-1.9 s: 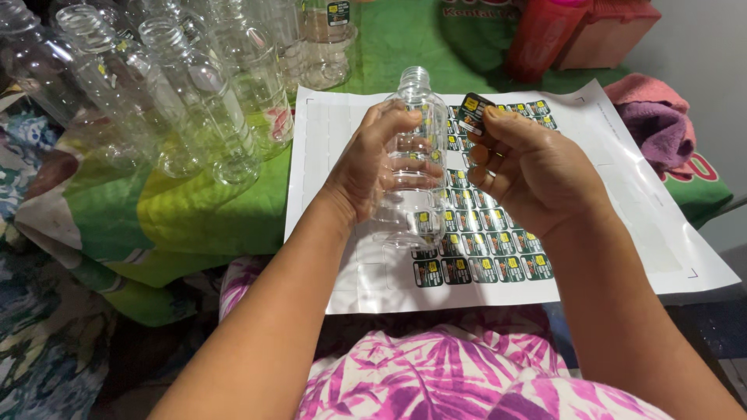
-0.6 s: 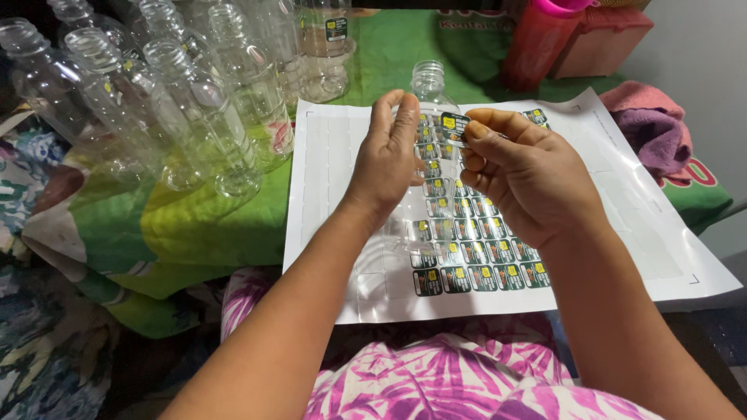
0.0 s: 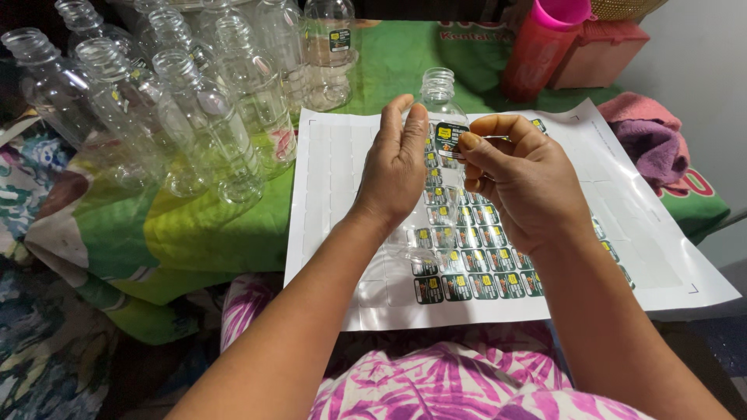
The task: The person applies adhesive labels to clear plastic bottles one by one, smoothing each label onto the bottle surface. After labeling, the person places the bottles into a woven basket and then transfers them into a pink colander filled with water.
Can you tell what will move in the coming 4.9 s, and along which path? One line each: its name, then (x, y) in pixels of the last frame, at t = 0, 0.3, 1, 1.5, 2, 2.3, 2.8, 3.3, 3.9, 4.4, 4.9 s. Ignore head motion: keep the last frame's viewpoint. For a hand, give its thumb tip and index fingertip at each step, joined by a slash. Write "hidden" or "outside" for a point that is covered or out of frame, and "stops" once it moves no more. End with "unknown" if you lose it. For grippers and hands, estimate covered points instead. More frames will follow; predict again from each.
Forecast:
black and yellow label sticker: (451, 139) (448, 139) (448, 140) (448, 141) (447, 143) (447, 144) (449, 146) (445, 144) (442, 135) (429, 123) (430, 108)
clear plastic bottle: (437, 166) (436, 164) (437, 166) (437, 165) (436, 166) (436, 166) (439, 168) (432, 167) (428, 161) (414, 140) (415, 105)
left hand: (419, 111)/(412, 98) (416, 109)/(410, 96) (418, 111)/(411, 96) (418, 110)/(413, 96) (419, 112)/(412, 97) (418, 112)/(411, 96) (420, 115)/(412, 98) (413, 114)/(406, 99) (406, 107)/(402, 96) (390, 94)/(385, 76) (381, 158)/(362, 136)
right hand: (467, 138)/(472, 130) (467, 136)/(474, 128) (463, 138)/(473, 129) (464, 137)/(475, 129) (460, 137)/(474, 131) (458, 138)/(472, 131) (454, 138)/(470, 132) (447, 147)/(466, 143) (446, 146)/(466, 134) (401, 201)/(427, 145) (397, 171)/(429, 122)

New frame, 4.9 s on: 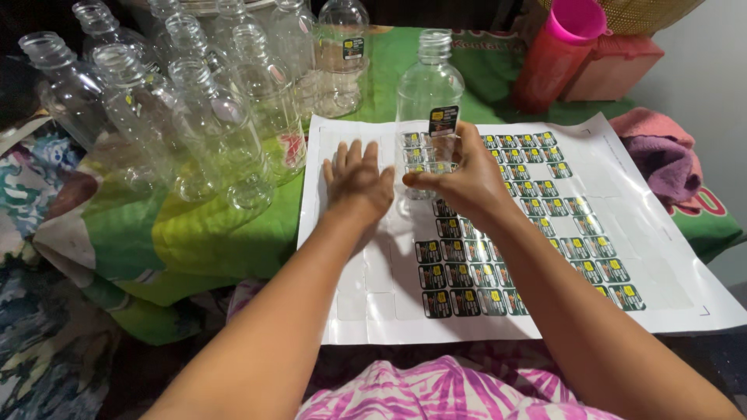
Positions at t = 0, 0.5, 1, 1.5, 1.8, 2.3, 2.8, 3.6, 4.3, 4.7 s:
black and yellow label sticker: (444, 120) (394, 94) (391, 88) (410, 56) (396, 34) (377, 8) outside stops
clear plastic bottle: (428, 117) (384, 82) (382, 77) (403, 47) (393, 31) (377, 3) outside outside stops
clear plastic bottle: (342, 56) (342, 56) (342, 56) (342, 56) (342, 56) (342, 56) (342, 56) (342, 38) (411, 8) (407, 6)
left hand: (390, 167)/(371, 143) (402, 185)/(379, 161) (401, 188)/(384, 171) (410, 167)/(390, 141) (411, 153)/(388, 129) (407, 145)/(382, 125) (406, 142)/(382, 118) (413, 143)/(384, 116) (409, 139)/(386, 119) (408, 140)/(387, 124)
right hand: (406, 182)/(440, 132) (369, 140)/(401, 95) (366, 128)/(400, 84) (384, 95)/(421, 60) (375, 76)/(408, 44) (364, 52)/(391, 22) outside/(377, 6) (337, 90)/(347, 51) (397, 54)/(424, 33) (396, 47)/(421, 26)

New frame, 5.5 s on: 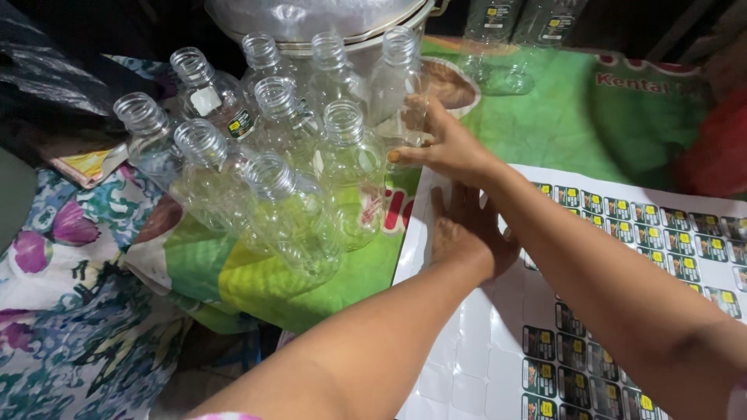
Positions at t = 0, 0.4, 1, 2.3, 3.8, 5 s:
clear plastic bottle: (398, 98) (485, 61) (479, 48) (500, 49) stops
clear plastic bottle: (351, 177) (351, 177) (351, 177) (546, 63) (581, 73) (581, 73)
clear plastic bottle: (336, 91) (336, 91) (336, 91) (336, 91) (410, 90) (603, 48)
right hand: (393, 157)/(404, 94) (459, 111)/(490, 76) (462, 94)/(513, 52) (511, 99)/(558, 65) (390, 149)/(421, 104) (571, 80)/(630, 55)

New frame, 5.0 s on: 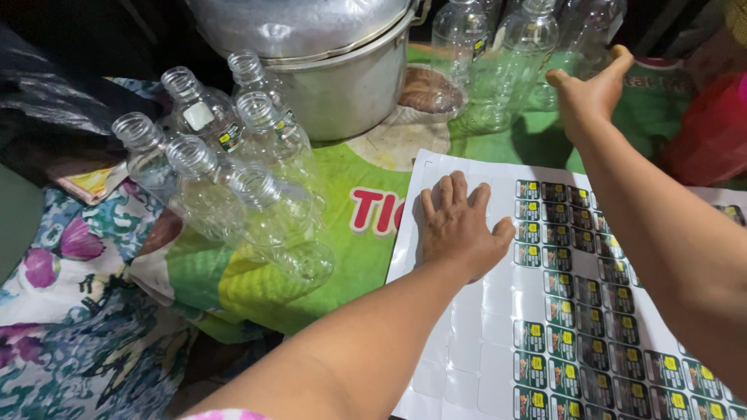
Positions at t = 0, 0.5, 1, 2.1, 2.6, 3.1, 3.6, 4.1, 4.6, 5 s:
clear plastic bottle: (580, 44) (658, 29) stops
white sheet of label stickers: (578, 297) (578, 297) (578, 297) (578, 297) (578, 297) (578, 297) (608, 339) outside outside outside
gold plastic mesh basket: hidden hidden outside (625, 259) (593, 262) (594, 262) (554, 212) (539, 208) (543, 201) (550, 202)
left hand: (506, 222)/(480, 188) (510, 224)/(482, 194) (525, 225)/(482, 190) (428, 77)/(415, 97) (442, 163)/(392, 139) (367, 186)/(365, 164) (332, 161)/(333, 135) (333, 162)/(336, 139) (353, 159)/(334, 138) (360, 162)/(341, 145)

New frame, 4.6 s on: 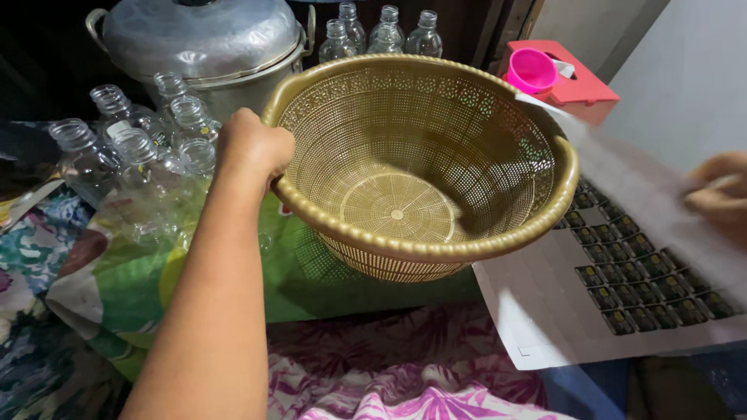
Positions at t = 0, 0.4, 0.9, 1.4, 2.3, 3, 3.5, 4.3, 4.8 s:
white sheet of label stickers: (619, 257) (578, 272) (594, 272) (679, 149) outside (632, 40) (618, 44) (599, 54) (570, 73)
gold plastic mesh basket: (418, 167) (423, 167) (417, 168) (420, 167) (436, 160) stops
red tumbler with pink funnel: (528, 79) (528, 79) (528, 79) (528, 79) (528, 79) (528, 79) (534, 84) (521, 70) (500, 78)
left hand: (275, 140)/(260, 130) (281, 141)/(266, 136) (283, 147)/(267, 143) (283, 145)/(272, 145) (517, 148)/(484, 119) (573, 31)/(544, 11) (562, 93)/(541, 34) (526, 79)/(529, 22) (526, 86)/(507, 25)
right hand: (618, 231)/(632, 201) (547, 244)/(542, 249) (642, 286)/(648, 292) (674, 183)/(663, 188) outside (626, 50)/(615, 52) (616, 64)/(610, 65) (626, 69)/(623, 73) (636, 68)/(648, 57)

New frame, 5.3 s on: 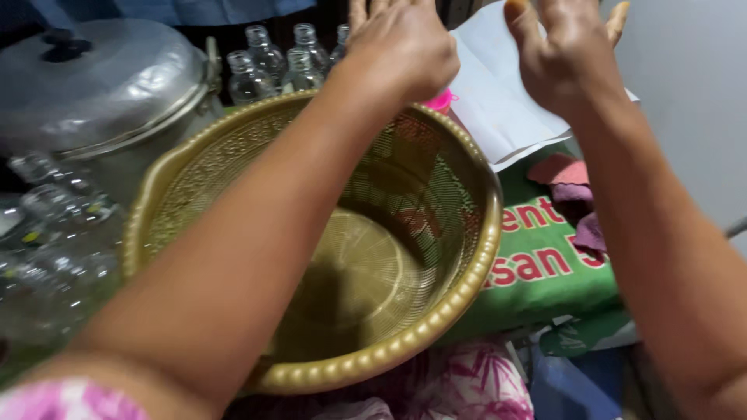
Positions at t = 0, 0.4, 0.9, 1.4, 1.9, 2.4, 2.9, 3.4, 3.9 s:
clear plastic bottle: (93, 302) (93, 302) (99, 316) (105, 330) outside (262, 236) (283, 275) (282, 238) (274, 213)
clear plastic bottle: (66, 254) (66, 254) (66, 254) (66, 254) (66, 254) (66, 254) (66, 254) (88, 266) (82, 246)
gold plastic mesh basket: (321, 239) (321, 239) (321, 239) (335, 237) (348, 233) stops
left hand: (424, 49)/outside (251, 271)/(183, 176) (49, 322)/(20, 280) (60, 320)/(47, 304) outside (227, 247)/(228, 235) (147, 230)/(150, 219) (55, 202)/(57, 181) (61, 183)/(75, 182)
right hand: (516, 19)/outside (253, 274)/(249, 170) (129, 410)/(129, 308) outside/(175, 388) (145, 307)/(134, 191) (225, 284)/(208, 221) (249, 304)/(234, 236) (239, 259)/(225, 179) (227, 217)/(226, 175)

